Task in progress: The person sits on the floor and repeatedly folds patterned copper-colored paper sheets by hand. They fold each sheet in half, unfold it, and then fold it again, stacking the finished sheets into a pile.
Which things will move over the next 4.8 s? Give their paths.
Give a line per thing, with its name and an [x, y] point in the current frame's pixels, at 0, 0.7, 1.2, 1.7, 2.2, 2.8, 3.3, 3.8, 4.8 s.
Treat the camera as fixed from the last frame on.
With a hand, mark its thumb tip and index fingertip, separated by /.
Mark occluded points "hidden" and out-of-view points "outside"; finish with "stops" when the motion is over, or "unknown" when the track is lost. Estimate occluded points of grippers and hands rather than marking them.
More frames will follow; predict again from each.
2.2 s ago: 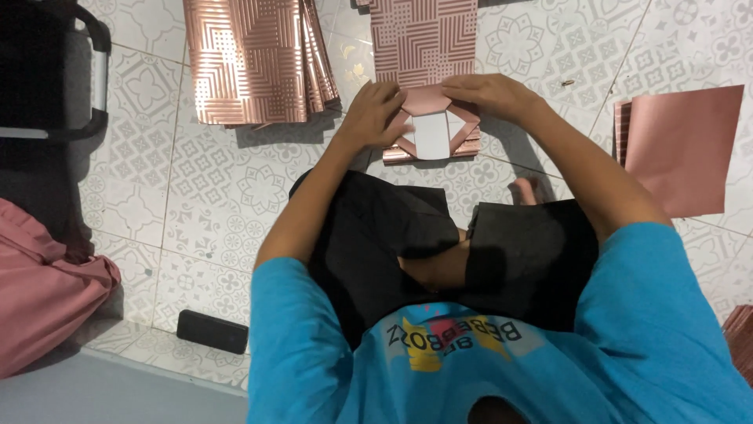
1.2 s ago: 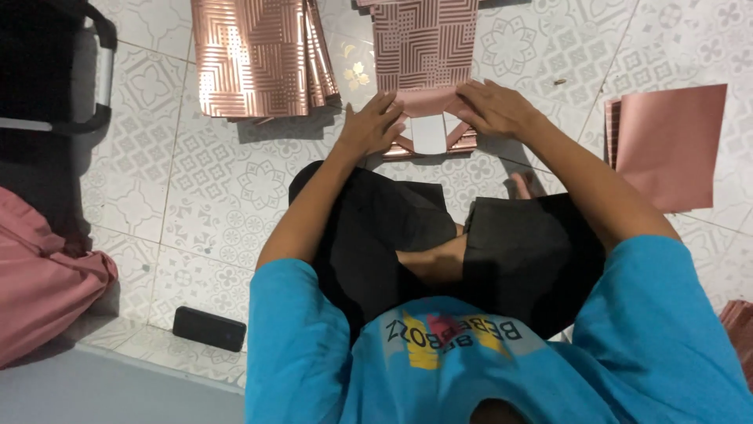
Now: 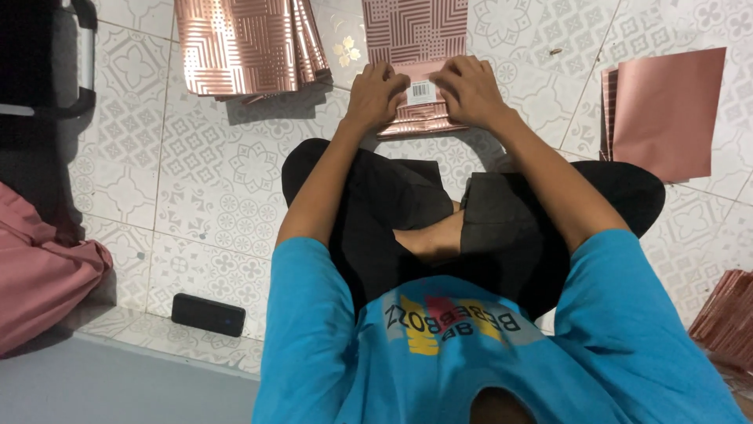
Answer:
copper patterned paper bag: [416, 42] [415, 40] [415, 43] [415, 40] [438, 38] [437, 51] [413, 47] [412, 56] [410, 59]
left hand: [404, 96]/[406, 85] [400, 90]/[409, 86] [396, 107]/[406, 91] [422, 109]/[400, 94] [414, 94]/[404, 59] [371, 65]/[377, 63] [376, 80]/[376, 66] [393, 121]/[385, 78] [375, 121]/[383, 102]
right hand: [443, 93]/[430, 78] [390, 104]/[403, 61] [444, 99]/[457, 51] [449, 94]/[463, 63] [427, 109]/[442, 73] [491, 42]/outside [451, 72]/[461, 54] [436, 120]/[450, 91] [441, 131]/[450, 91]

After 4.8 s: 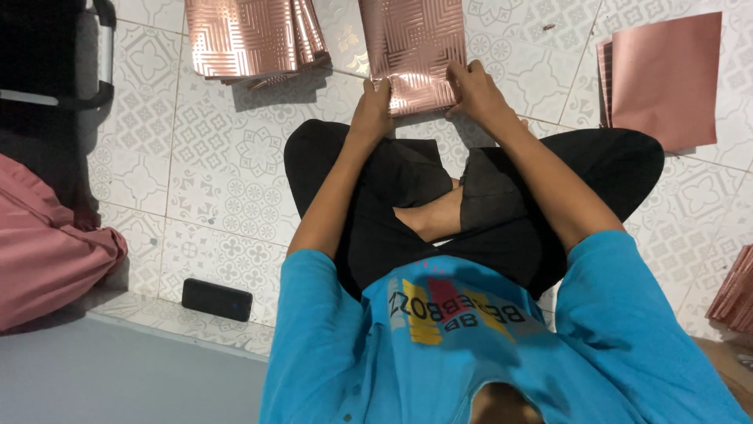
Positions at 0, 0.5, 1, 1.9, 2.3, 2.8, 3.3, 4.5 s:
copper patterned paper bag: [413, 49] [414, 39] [422, 42] [424, 49] [423, 50] [426, 56] [433, 61] [433, 61]
left hand: [381, 115]/[388, 94] [425, 90]/[392, 43] [425, 76]/[422, 58] [425, 82]/[422, 49] [427, 80]/[422, 47] [431, 99]/[422, 66] outside outside
right hand: [447, 121]/[453, 80] [416, 83]/[438, 30] [421, 73]/[423, 53] [426, 80]/[419, 50] [428, 79]/[418, 49] [440, 72]/[422, 59] outside outside

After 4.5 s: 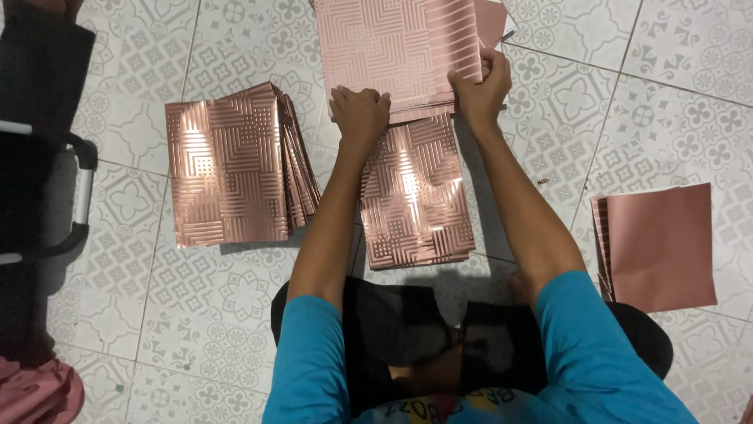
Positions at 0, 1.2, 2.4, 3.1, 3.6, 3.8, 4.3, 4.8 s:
copper patterned paper bag with striped side: [406, 49] [411, 79] [451, 234] [453, 208] [466, 183] [458, 180] [462, 191] [443, 179]
left hand: [385, 93]/[377, 103] [402, 132]/[367, 99] [362, 222]/[329, 203] [362, 224]/[329, 183] [365, 199]/[351, 180] [366, 194]/[367, 198] [381, 202]/[370, 181] [354, 193]/[370, 187]
right hand: [453, 74]/[479, 53] [486, 135]/[519, 113] [555, 208]/[566, 192] [553, 195]/[562, 182] [553, 181]/[567, 169] [550, 169]/[553, 183] [514, 211]/[537, 159] [497, 179]/[516, 154]

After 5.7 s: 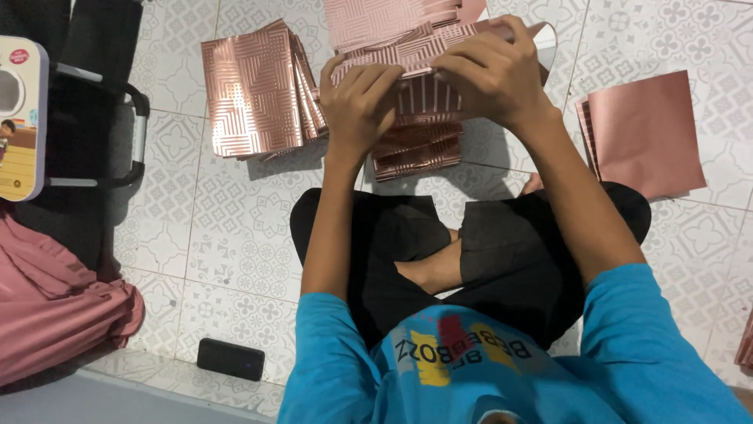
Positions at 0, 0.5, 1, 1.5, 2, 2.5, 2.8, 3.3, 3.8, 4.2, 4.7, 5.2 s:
copper patterned paper bag with striped side: [426, 80] [432, 105] [436, 106] [460, 102] [463, 107] [473, 103] [473, 106] [487, 127] [474, 125] [460, 123] [443, 128] [413, 133]
left hand: [401, 88]/[404, 66] [420, 91]/[423, 81] [412, 97]/[414, 81] [393, 95]/[388, 83] [393, 101]/[390, 93] [374, 104]/[373, 93] [369, 102]/[371, 101] [389, 101]/[393, 100] [386, 113]/[387, 110] [364, 112]/[368, 109] [341, 98]/[335, 84] [389, 109]/[396, 106]
right hand: [431, 67]/[434, 62] [432, 76]/[440, 78] [437, 79]/[441, 79] [460, 67]/[460, 73] [431, 85]/[433, 83] [447, 77]/[452, 79] [445, 79]/[448, 80] [398, 96]/[396, 94] [408, 119]/[447, 99] [434, 105]/[473, 91] [440, 105]/[481, 96] [411, 115]/[442, 95]

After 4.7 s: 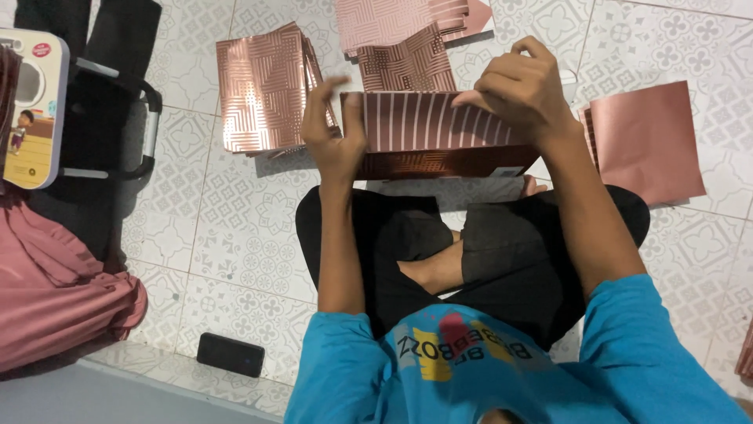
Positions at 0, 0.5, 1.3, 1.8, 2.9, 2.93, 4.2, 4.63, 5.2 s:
copper patterned paper bag with striped side: [449, 126] [421, 129] [410, 129] [409, 98] [428, 104] [424, 104] [392, 126] [391, 108] [389, 91]
left hand: [352, 94]/[347, 80] [398, 106]/[405, 103] [381, 107]/[388, 107] [375, 72]/[344, 68] [374, 137]/[365, 117] [371, 136]/[362, 118] [319, 157]/[314, 152] [322, 146]/[316, 142] [330, 128]/[323, 122]
right hand: [447, 104]/[487, 96] [419, 112]/[449, 94] [469, 106]/[517, 93] [459, 84]/[540, 86] [483, 126]/[472, 72] [479, 126]/[470, 76] [475, 122]/[470, 125] [487, 112]/[483, 105] [478, 94]/[477, 93]

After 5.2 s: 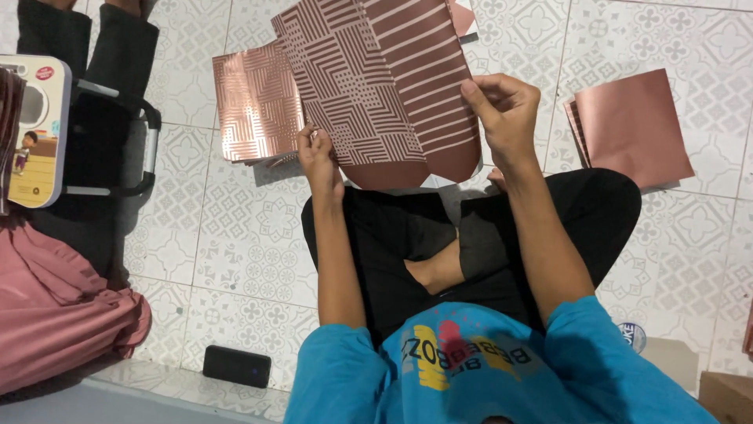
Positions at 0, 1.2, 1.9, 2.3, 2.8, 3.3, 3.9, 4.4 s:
copper patterned paper bag with striped side: [379, 90] [374, 84] [374, 93] [374, 94] [374, 93] [385, 94] [387, 87] [463, 92]
left hand: [324, 131]/[317, 126] [326, 134]/[308, 120] [319, 126]/[292, 111] [320, 127]/[292, 113] [322, 129]/[299, 117] [336, 129]/[323, 115] [341, 130]/[323, 121] [391, 148]/[360, 113]
right hand: [464, 83]/[463, 83] [463, 77]/[469, 64] [451, 82]/[452, 76] [461, 65]/[458, 61] [465, 62]/[463, 59] [475, 60]/[472, 59] [475, 54]/[470, 50] [454, 134]/[442, 126]

